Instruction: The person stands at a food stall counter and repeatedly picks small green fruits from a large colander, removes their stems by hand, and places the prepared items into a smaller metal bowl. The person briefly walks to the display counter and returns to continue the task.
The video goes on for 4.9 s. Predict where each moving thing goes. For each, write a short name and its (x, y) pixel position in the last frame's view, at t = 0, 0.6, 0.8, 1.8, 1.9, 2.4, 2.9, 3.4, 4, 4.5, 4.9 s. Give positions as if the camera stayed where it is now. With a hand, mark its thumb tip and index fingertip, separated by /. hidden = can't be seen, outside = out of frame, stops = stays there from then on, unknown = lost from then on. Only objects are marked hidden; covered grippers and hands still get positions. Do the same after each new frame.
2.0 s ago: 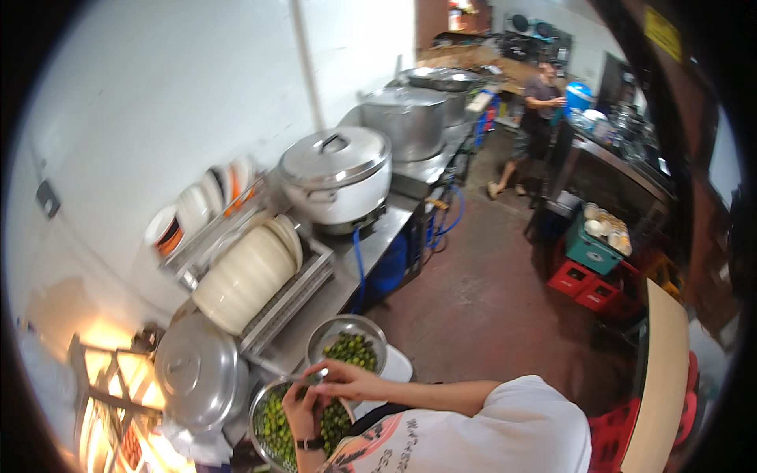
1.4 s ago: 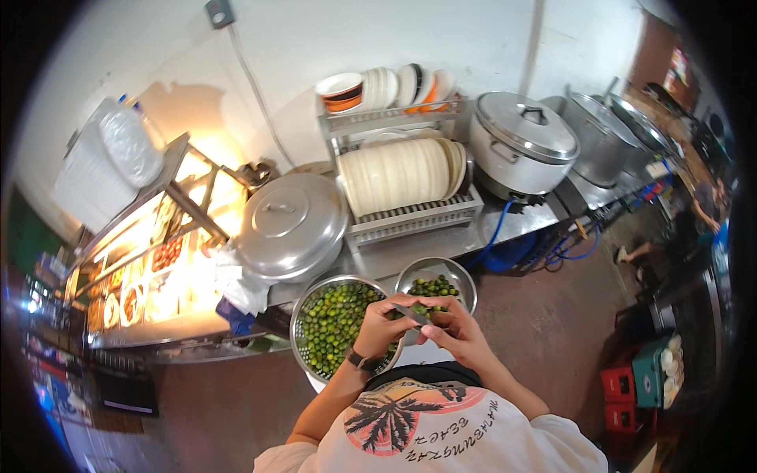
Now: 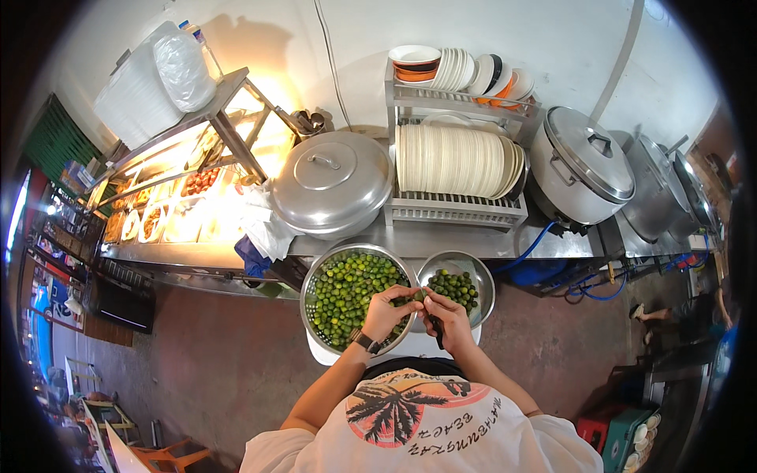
small black-handled knife: (434, 322) (445, 297) (430, 281) (412, 288) (413, 288) (448, 303) (423, 281) (395, 302) (419, 285) (428, 282) (392, 289)
handful of small green fruits: (400, 302) (379, 298) (385, 298) (379, 290) (380, 289) (375, 296) (376, 290) (372, 291) (377, 296) (372, 298) (372, 293)
small green fruit: hidden (386, 283) (392, 279) (403, 277) (403, 278) hidden hidden hidden hidden hidden hidden
left hand: (417, 302)/(417, 294) (376, 275)/(393, 277) (383, 273)/(397, 273) (397, 282)/(405, 276) (401, 282)/(407, 278) (376, 279)/(391, 272) (390, 291)/(392, 281) (395, 305)/(388, 286) (374, 273)/(388, 276) (364, 278)/(380, 275) (379, 285)/(388, 269)
right hand: (431, 300)/(424, 291) (445, 280)/(443, 274) (422, 287)/(423, 261) (416, 301)/(412, 273) (419, 301)/(413, 275) (447, 288)/(443, 285) (416, 296)/(409, 270) (405, 312)/(395, 286) (418, 282)/(413, 270) (428, 276)/(427, 262) (400, 300)/(398, 273)

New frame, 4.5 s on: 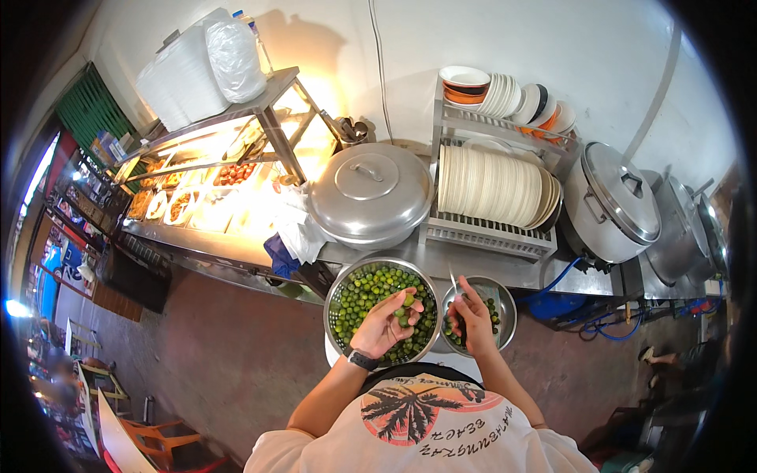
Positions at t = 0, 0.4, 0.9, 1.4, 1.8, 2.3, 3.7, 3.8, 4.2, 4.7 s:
small black-handled knife: (458, 305) (428, 308) (428, 311) (453, 316) (465, 311) (432, 314) (483, 299) (479, 297) (434, 314) (438, 315)
handful of small green fruits: (403, 315) (406, 310) (403, 312) (404, 314) (407, 315) (408, 317) (417, 312) (422, 310) hidden hidden
small green fruit: (409, 300) (425, 296) (422, 298) (444, 291) hidden hidden hidden hidden hidden hidden
left hand: (399, 294)/(414, 293) (415, 303)/(425, 288) (415, 306)/(423, 292) (400, 291)/(415, 295) (400, 292)/(418, 293) (418, 305)/(426, 290) (404, 300)/(424, 300) (409, 300)/(428, 296) (428, 317)/(432, 291) (428, 316)/(434, 299)
right hand: (459, 299)/(458, 285) (434, 320)/(435, 293) (432, 323)/(430, 295) (454, 299)/(448, 296) (469, 296)/(465, 287) (436, 325)/(441, 287) (486, 295)/(483, 282) (483, 296)/(483, 277) (437, 328)/(439, 295) (440, 327)/(439, 300)

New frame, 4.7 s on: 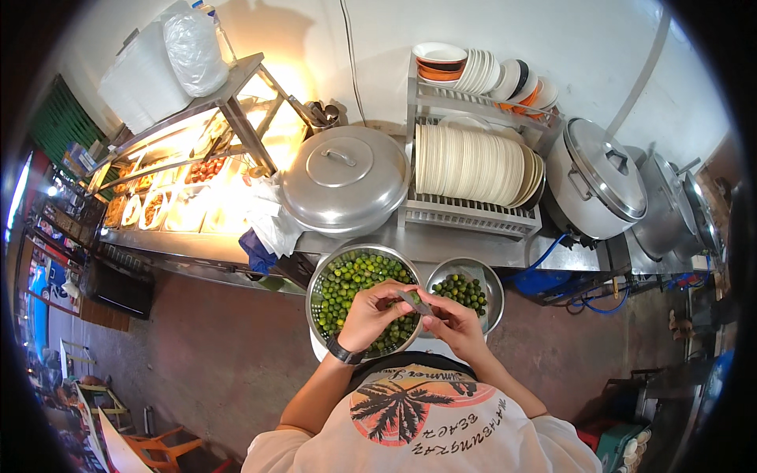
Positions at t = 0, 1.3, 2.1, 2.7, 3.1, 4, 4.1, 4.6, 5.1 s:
small black-handled knife: (422, 307) (475, 335) (476, 332) (476, 337) (467, 335) (467, 332) (467, 332) (467, 332) (449, 321)
handful of small green fruits: hidden hidden hidden hidden hidden (377, 337) (377, 337) (371, 321) (357, 303)
left hand: (412, 309)/(417, 290) (392, 333)/(377, 320) (367, 310)/(361, 301) (373, 336)/(366, 329) (386, 346)/(382, 332) (392, 346)/(389, 336) (392, 347)/(388, 337) (369, 312)/(376, 308) (351, 289)/(362, 278)
right hand: (426, 319)/(423, 291) (473, 323)/(478, 322) (475, 325)/(481, 323) (475, 326)/(478, 324) (467, 326)/(468, 324) (466, 326)/(469, 322) unknown

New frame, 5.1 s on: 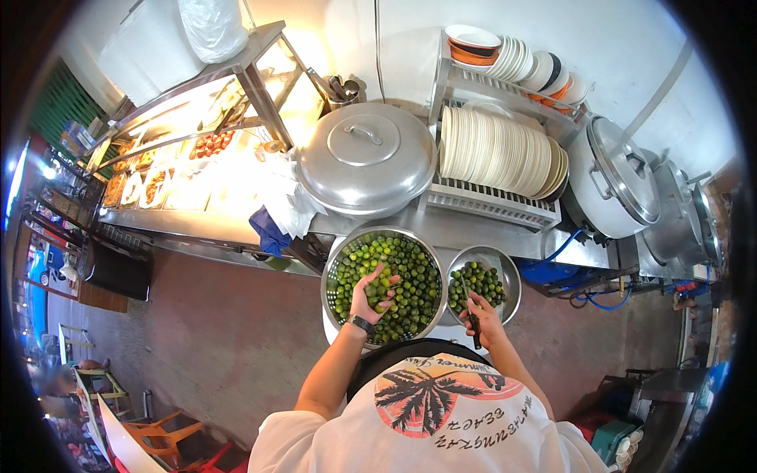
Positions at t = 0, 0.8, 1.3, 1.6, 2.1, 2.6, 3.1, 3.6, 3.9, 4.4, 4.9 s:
small black-handled knife: (471, 311) (439, 297) (434, 296) (431, 297) (431, 300) (427, 301) (422, 299) (441, 306) (475, 295) (443, 291) (440, 301)
handful of small green fruits: (378, 290) (393, 299) (396, 299) (395, 300) (398, 308) (401, 311) (401, 311) (405, 305) (397, 309) (404, 310) (404, 306)
small green fruit: hidden hidden hidden hidden (404, 287) (416, 288) (418, 289) (426, 290) hidden hidden hidden
left hand: (374, 274)/(384, 263) (391, 275)/(406, 267) (392, 274)/(405, 265) (387, 274)/(401, 273) (394, 283)/(406, 276) (408, 292)/(415, 282) (409, 295)/(415, 281) (416, 289)/(421, 283) (391, 284)/(409, 278) (419, 294)/(416, 274) (430, 302)/(426, 280)
right hand: (471, 301)/(469, 293) (439, 293)/(434, 274) (436, 294)/(430, 273) (433, 295)/(427, 274) (432, 297)/(426, 277) (429, 304)/(422, 281) (429, 307)/(423, 283) (438, 295)/(431, 280) (477, 282)/(472, 289) (451, 297)/(445, 271) (445, 303)/(433, 283)

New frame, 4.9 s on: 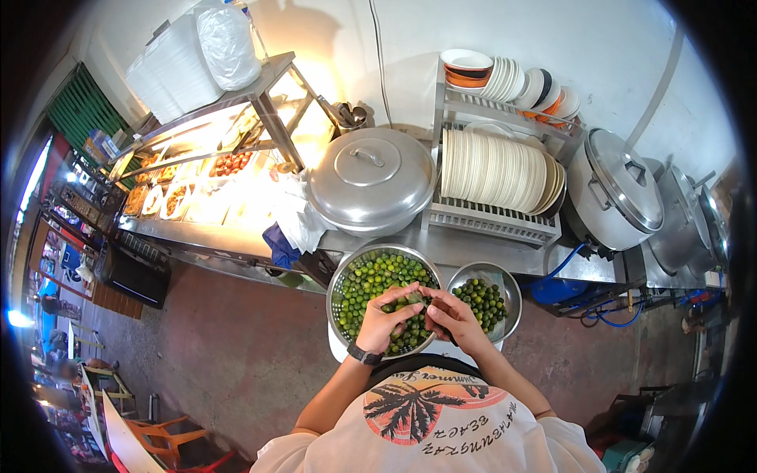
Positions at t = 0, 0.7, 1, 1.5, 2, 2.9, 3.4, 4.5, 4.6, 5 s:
small black-handled knife: (428, 307) (427, 306) (419, 306) (413, 303) (414, 304) (480, 311) (430, 289) (403, 309) (407, 308) (426, 301)
handful of small green fruits: (394, 311) (393, 314) (395, 315) (399, 320) (398, 321) (386, 321) (398, 317) (391, 329) (393, 327) (407, 321)
small green fruit: hidden hidden hidden hidden hidden hidden hidden (399, 298) (403, 298) (421, 293)
left hand: (418, 308)/(416, 287) (409, 301)/(409, 284) (400, 292)/(412, 282) (405, 299)/(413, 289) (401, 298)/(411, 290) (386, 296)/(399, 291) (395, 293)/(410, 293) (394, 307)/(400, 295) (398, 306)/(404, 294) (419, 301)/(423, 293)
right hand: (432, 308)/(422, 291) (435, 306)/(423, 294) (425, 314)/(416, 296) (419, 315)/(417, 288) (419, 316)/(416, 288) (482, 302)/(478, 309) (431, 296)/(431, 279) (408, 319)/(405, 292) (413, 319)/(410, 293) (433, 313)/(430, 288)

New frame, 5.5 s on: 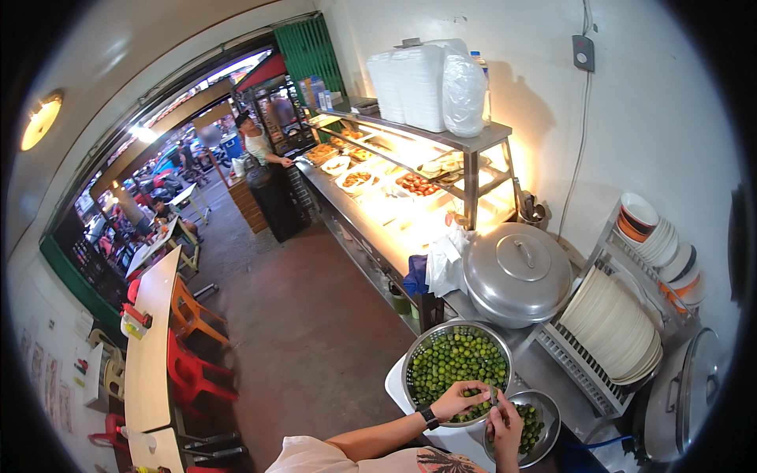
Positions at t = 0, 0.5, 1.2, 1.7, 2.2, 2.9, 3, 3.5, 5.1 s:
small black-handled knife: (496, 402) (490, 391) (486, 381) hidden hidden hidden hidden hidden (308, 250)
handful of small green fruits: (471, 397) (436, 406) (290, 374) (261, 305) (253, 264) (260, 219) (261, 212) (266, 191) (265, 263)
left hand: (487, 395)/(491, 393) (440, 390)/(449, 392) (294, 357)/(300, 366) (259, 293)/(265, 296) (250, 257)/(254, 259) (264, 210)/(266, 214) (265, 205)/(266, 208) (267, 190)/(268, 193) (265, 266)/(260, 276)
right hand: (495, 409)/(499, 394) (520, 429)/(514, 432) (482, 391)/(502, 373) (348, 328)/(349, 330) (327, 270)/(329, 271) (293, 182)/(294, 179) (298, 181)/(297, 180) (265, 197)/(265, 202) (255, 269)/(257, 271)

